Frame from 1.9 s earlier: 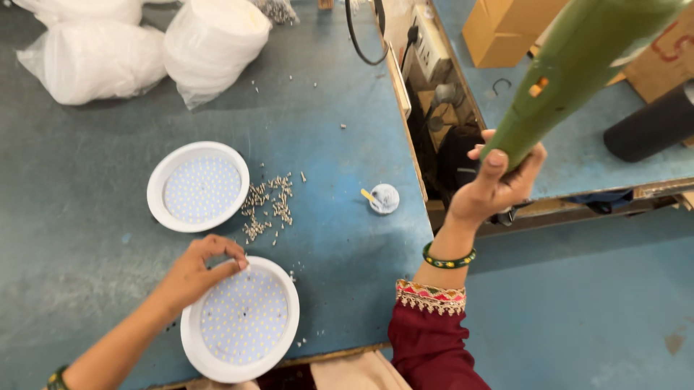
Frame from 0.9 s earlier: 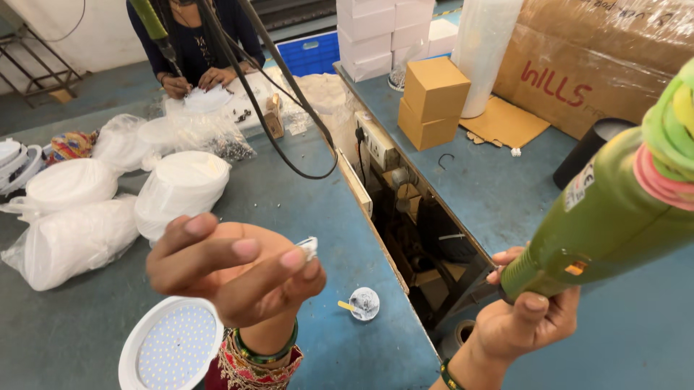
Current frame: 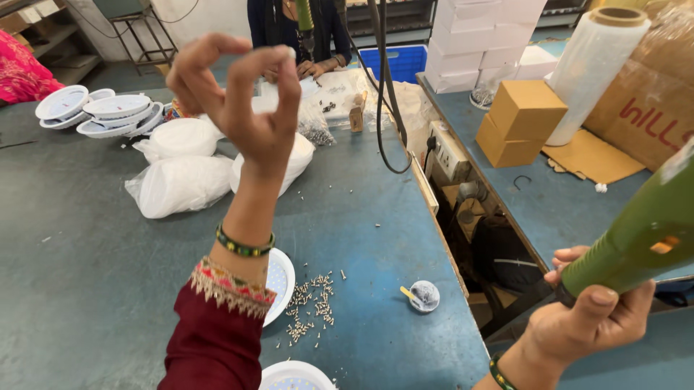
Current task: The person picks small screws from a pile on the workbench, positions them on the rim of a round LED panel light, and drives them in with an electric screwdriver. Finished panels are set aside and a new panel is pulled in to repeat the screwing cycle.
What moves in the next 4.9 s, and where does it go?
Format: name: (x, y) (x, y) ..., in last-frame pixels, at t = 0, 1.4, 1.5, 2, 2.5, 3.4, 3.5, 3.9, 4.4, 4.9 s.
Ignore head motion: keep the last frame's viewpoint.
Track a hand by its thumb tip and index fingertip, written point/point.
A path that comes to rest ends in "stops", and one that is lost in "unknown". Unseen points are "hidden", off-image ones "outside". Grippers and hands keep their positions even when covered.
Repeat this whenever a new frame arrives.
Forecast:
green electric screwdriver: (648, 233) outside outside (631, 251) (463, 188) (383, 271) (309, 371) stops
left hand: (289, 61)/(281, 60) (418, 68)/(412, 57) (413, 85)/(414, 77) (298, 182)/(319, 179) (123, 181)/(145, 169) (187, 381)/(196, 368) (191, 380)/(198, 365) (189, 381)/(197, 368) (192, 374)/(200, 360) (191, 379)/(200, 366)
right hand: (600, 301)/(598, 259) (658, 337)/(661, 307) (653, 337)/(661, 306) (619, 278)/(618, 251) (465, 242)/(478, 218) (440, 256)/(528, 270) (418, 311)/(481, 300) outside (215, 234)/(199, 222) (363, 298)/(347, 298)

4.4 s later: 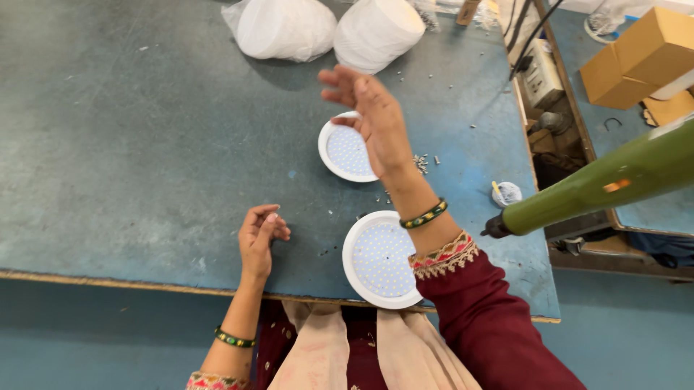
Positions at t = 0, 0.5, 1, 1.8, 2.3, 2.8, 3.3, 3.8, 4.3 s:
left hand: (273, 216)/(276, 207) (274, 219)/(279, 212) (267, 217)/(270, 209) (250, 77)/(290, 67) (285, 124)/(305, 123) (286, 202)/(294, 196) (293, 205)/(301, 201) (302, 207)/(310, 203) (304, 209)/(312, 205)
right hand: (365, 85)/(338, 71) (464, 186)/(439, 185) (462, 228)/(448, 226) (446, 254)/(445, 247) (450, 257)/(447, 249) (436, 255)/(441, 239) (395, 262)/(400, 238) stops

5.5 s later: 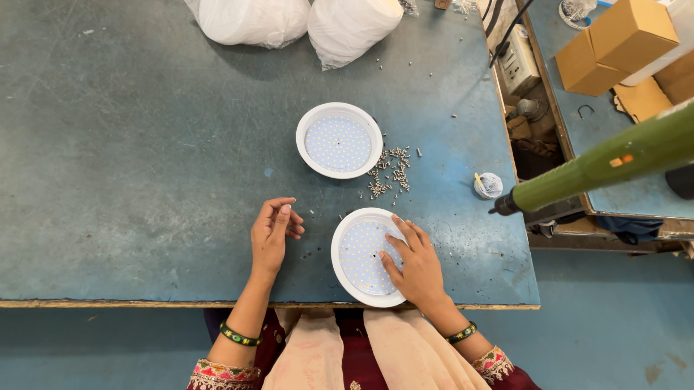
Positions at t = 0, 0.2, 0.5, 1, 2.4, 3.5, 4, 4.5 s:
right hand: (382, 255)/(388, 237) (382, 255)/(388, 239) (385, 252)/(391, 244) (388, 249)/(388, 241) (377, 279)/(397, 224) (372, 292)/(388, 229) (369, 282)/(384, 232) (402, 251)/(407, 243)

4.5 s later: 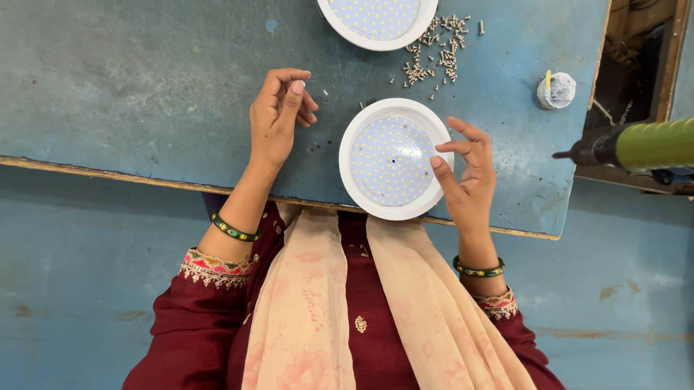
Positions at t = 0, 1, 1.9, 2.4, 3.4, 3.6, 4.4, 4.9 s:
right hand: (429, 160)/(437, 150) (450, 160)/(456, 154) (447, 159)/(452, 159) (443, 165)/(451, 164) (443, 159)/(440, 166) (449, 159)/(441, 166) (439, 156)/(432, 162) (437, 149)/(429, 156)

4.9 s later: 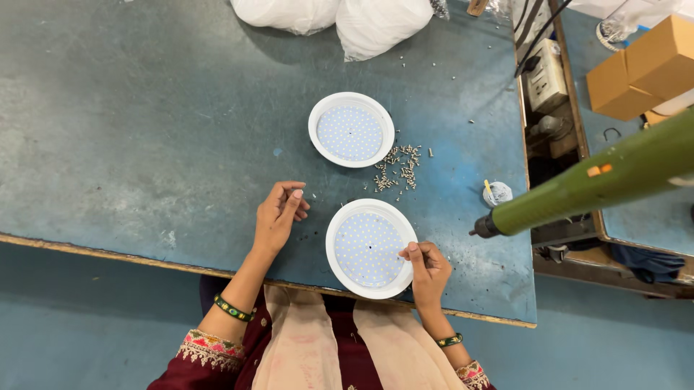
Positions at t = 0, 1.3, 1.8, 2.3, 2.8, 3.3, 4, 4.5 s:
right hand: (412, 245)/(408, 251) (425, 240)/(425, 230) (430, 247)/(429, 235) (426, 252)/(428, 239) stops

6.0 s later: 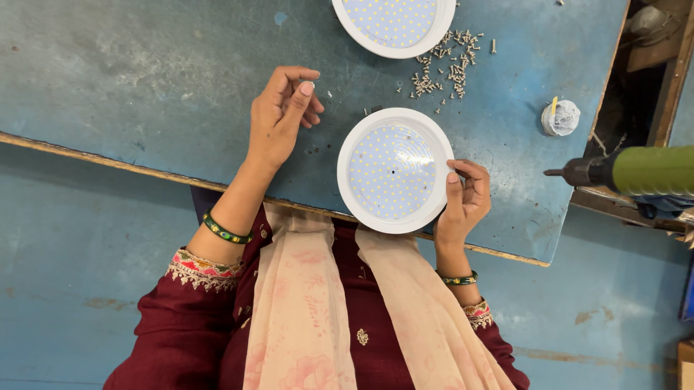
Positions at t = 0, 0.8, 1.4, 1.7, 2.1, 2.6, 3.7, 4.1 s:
right hand: (452, 174)/(455, 165) (457, 179)/(465, 173) (459, 183)/(463, 169) (456, 182)/(460, 167) (457, 182)/(458, 166) (457, 182)/(457, 166) (477, 107)/(480, 89) (420, 28)/(456, 6)

